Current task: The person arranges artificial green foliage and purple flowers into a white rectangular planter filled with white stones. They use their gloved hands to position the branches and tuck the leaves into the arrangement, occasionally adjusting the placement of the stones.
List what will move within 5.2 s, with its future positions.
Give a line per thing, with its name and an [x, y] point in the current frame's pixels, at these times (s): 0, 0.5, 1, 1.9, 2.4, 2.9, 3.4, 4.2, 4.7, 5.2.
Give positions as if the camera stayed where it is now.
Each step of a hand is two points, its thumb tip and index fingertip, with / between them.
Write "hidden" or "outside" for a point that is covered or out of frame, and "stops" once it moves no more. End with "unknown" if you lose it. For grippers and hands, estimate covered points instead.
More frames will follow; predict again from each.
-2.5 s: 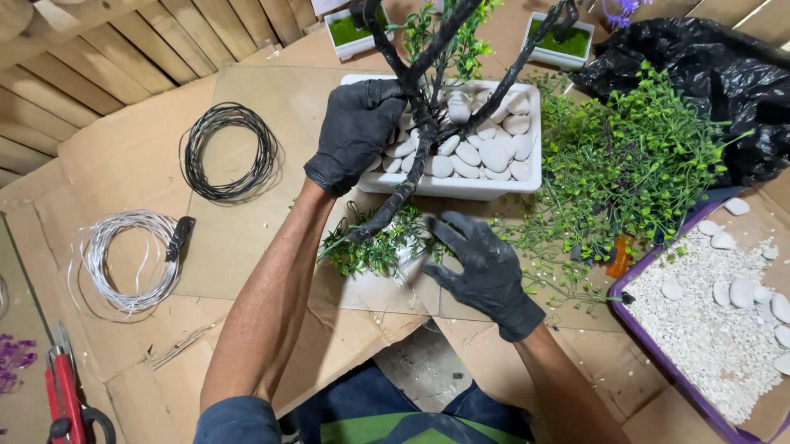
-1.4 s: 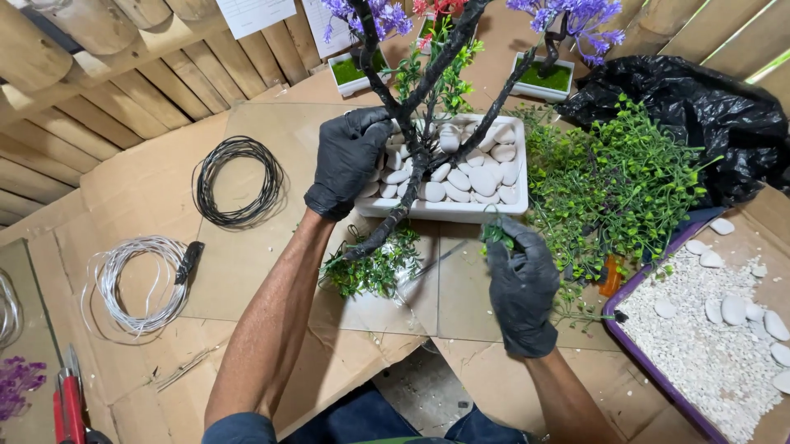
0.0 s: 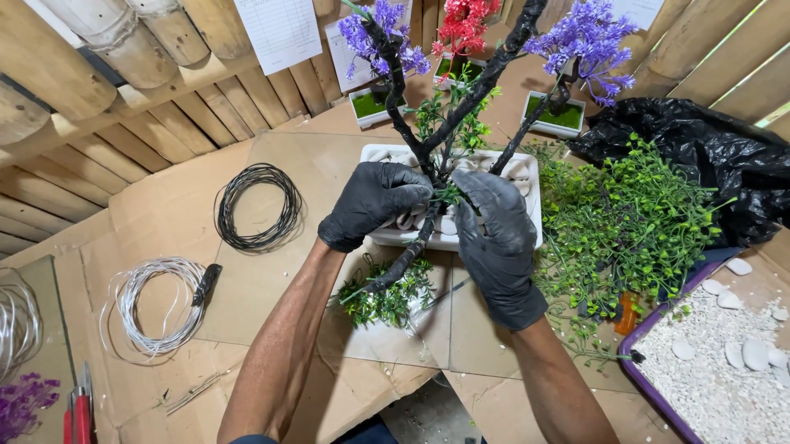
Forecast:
green artificial leaf sprig: [447, 195] [457, 179] [455, 185] [472, 159] [480, 139] [477, 132] [470, 125] [451, 117] stops
left hand: [428, 193]/[428, 193] [416, 190]/[418, 192] [415, 187]/[416, 186] [428, 179]/[430, 182] [392, 155]/[397, 157] [402, 157]/[413, 139] [417, 143]/[422, 113] [432, 131]/[422, 103] [437, 132]/[430, 106] [429, 133]/[423, 106]
right hand: [451, 194]/[453, 175] [474, 194]/[511, 154] [450, 205]/[466, 192] [447, 180]/[464, 165] [468, 162]/[485, 156] [462, 153]/[474, 147] [453, 139]/[465, 139] [457, 135]/[462, 127] [456, 139]/[459, 130] [460, 137]/[464, 125]

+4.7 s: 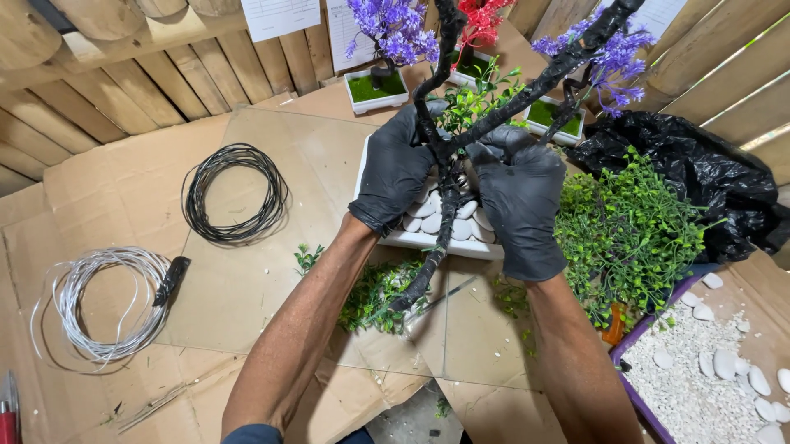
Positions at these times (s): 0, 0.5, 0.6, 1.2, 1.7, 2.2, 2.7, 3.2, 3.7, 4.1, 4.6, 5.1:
green artificial leaf sprig: [472, 113] [473, 115] [473, 116] [473, 117] [470, 118] [493, 129] [493, 129] [493, 129] hidden hidden hidden hidden
left hand: [459, 131]/[454, 101] [448, 131]/[444, 101] [450, 131]/[444, 101] [449, 130]/[443, 99] [456, 136]/[443, 98] [438, 152]/[431, 110] [412, 158]/[392, 108] [409, 159]/[396, 120] [396, 158]/[390, 128] [396, 158]/[387, 128] [321, 216]/[321, 201] [435, 351]/[443, 323]
right hand: [475, 140]/[480, 131] [481, 138]/[488, 126] [478, 137]/[485, 125] [471, 137]/[479, 131] [474, 150]/[486, 144] [520, 194]/[524, 180] [517, 273]/[523, 263] [527, 287]/[515, 267] [475, 285]/[473, 268] [434, 296]/[436, 278] [443, 278]/[452, 261] [463, 280]/[466, 263]

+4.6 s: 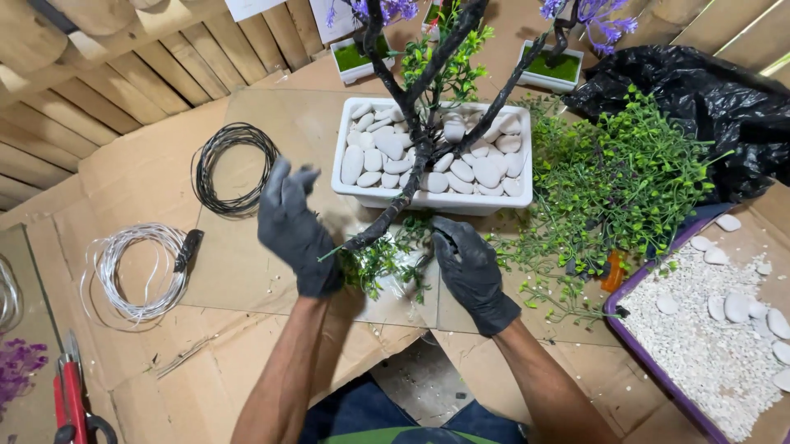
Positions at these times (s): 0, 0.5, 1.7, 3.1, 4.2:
green artificial leaf sprig: [416, 229] [426, 227] [416, 230] [419, 245] [426, 262]
left hand: [298, 178]/[298, 165] [425, 304]/[430, 277] [416, 278]/[416, 246] [386, 262]/[386, 243] [407, 270]/[415, 260]
right hand: [429, 235]/[436, 218] [446, 235]/[448, 218] [429, 255]/[425, 244] [434, 241]/[432, 230] [408, 267]/[412, 252]

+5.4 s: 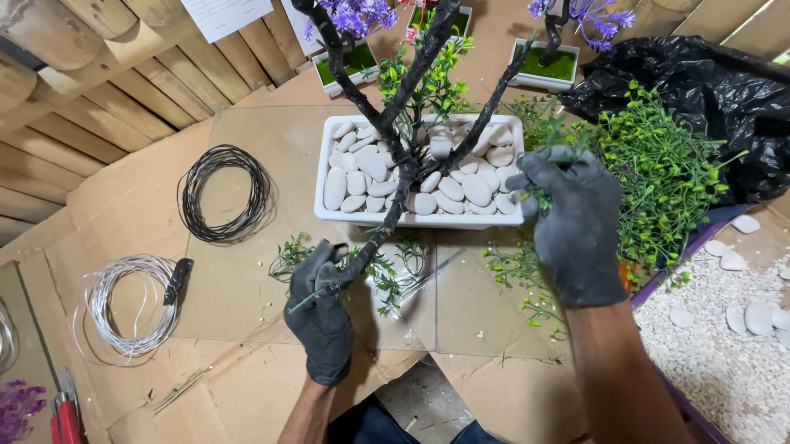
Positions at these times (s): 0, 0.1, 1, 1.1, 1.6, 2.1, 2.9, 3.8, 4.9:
green artificial leaf sprig: [552, 153] [543, 128] [450, 79] [450, 77] [446, 75] [447, 75] [436, 80] stops
left hand: [325, 272]/[328, 249] [312, 252]/[308, 226] [386, 153]/[367, 145] [386, 154]/[368, 148] [386, 155]/[370, 154] [386, 154]/[370, 155] [386, 154]/[371, 158] [385, 154]/[375, 157] [380, 150]/[373, 150]
right hand: [530, 157]/[542, 168] [528, 135]/[538, 129] [466, 75]/[458, 66] [474, 70]/[466, 72] [446, 93]/[456, 104] [438, 96]/[447, 103] [444, 88]/[435, 80] [455, 84]/[441, 101] [435, 119]/[444, 108]

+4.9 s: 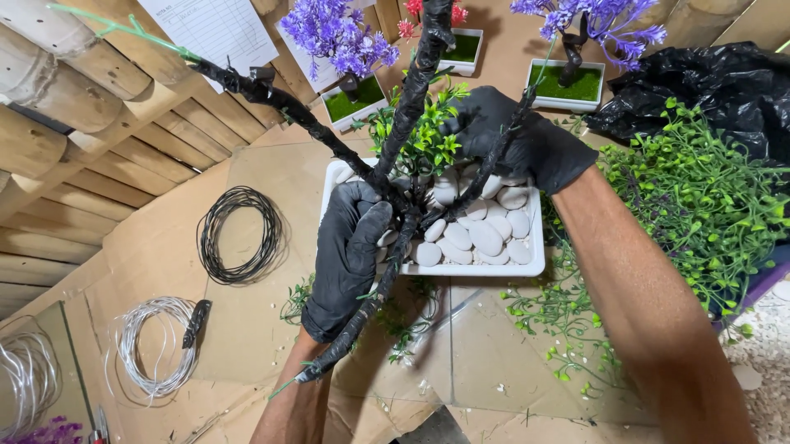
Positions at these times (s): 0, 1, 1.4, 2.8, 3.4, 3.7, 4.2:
green artificial leaf sprig: hidden [422, 294] [422, 294] [424, 301] [433, 287] [447, 289] [454, 285]
left hand: [377, 199]/[372, 197] [294, 284]/[292, 266] [335, 339]/[312, 311] [388, 364]/[366, 344] [407, 339]/[404, 331] [428, 331]/[423, 304] [448, 318]/[440, 311]
right hand: [443, 152]/[452, 140] [628, 133]/[642, 107] [534, 345]/[545, 313] [438, 317]/[436, 307] [448, 295]/[454, 281] [446, 296]/[453, 284] [452, 302]/[458, 292]

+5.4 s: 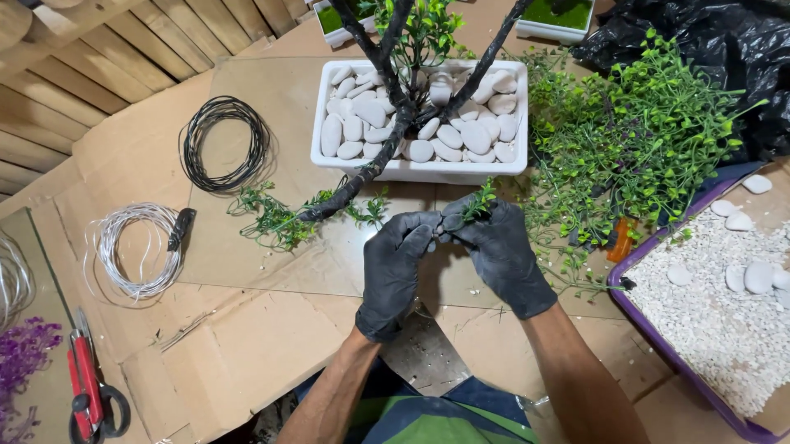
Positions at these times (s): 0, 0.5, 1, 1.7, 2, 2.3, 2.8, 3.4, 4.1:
green artificial leaf sprig: [479, 201] [470, 198] [471, 190] [464, 192] [462, 192] [468, 191] [468, 200] [478, 195] [548, 45]
left hand: [428, 220]/[434, 220] [432, 213]/[435, 222] [439, 216]/[444, 226] [440, 216]/[442, 213] [441, 219]/[440, 217] [440, 221]/[446, 219] [441, 229]/[447, 227] [450, 221]/[451, 232] [343, 192]/[350, 192]
right hand: [443, 218]/[451, 207] [443, 228]/[455, 207] [451, 206]/[462, 209] [459, 215]/[458, 221] [461, 217]/[462, 225] [465, 217]/[466, 224] [465, 221]/[469, 231] [463, 227]/[470, 223] [522, 69]/[524, 62]

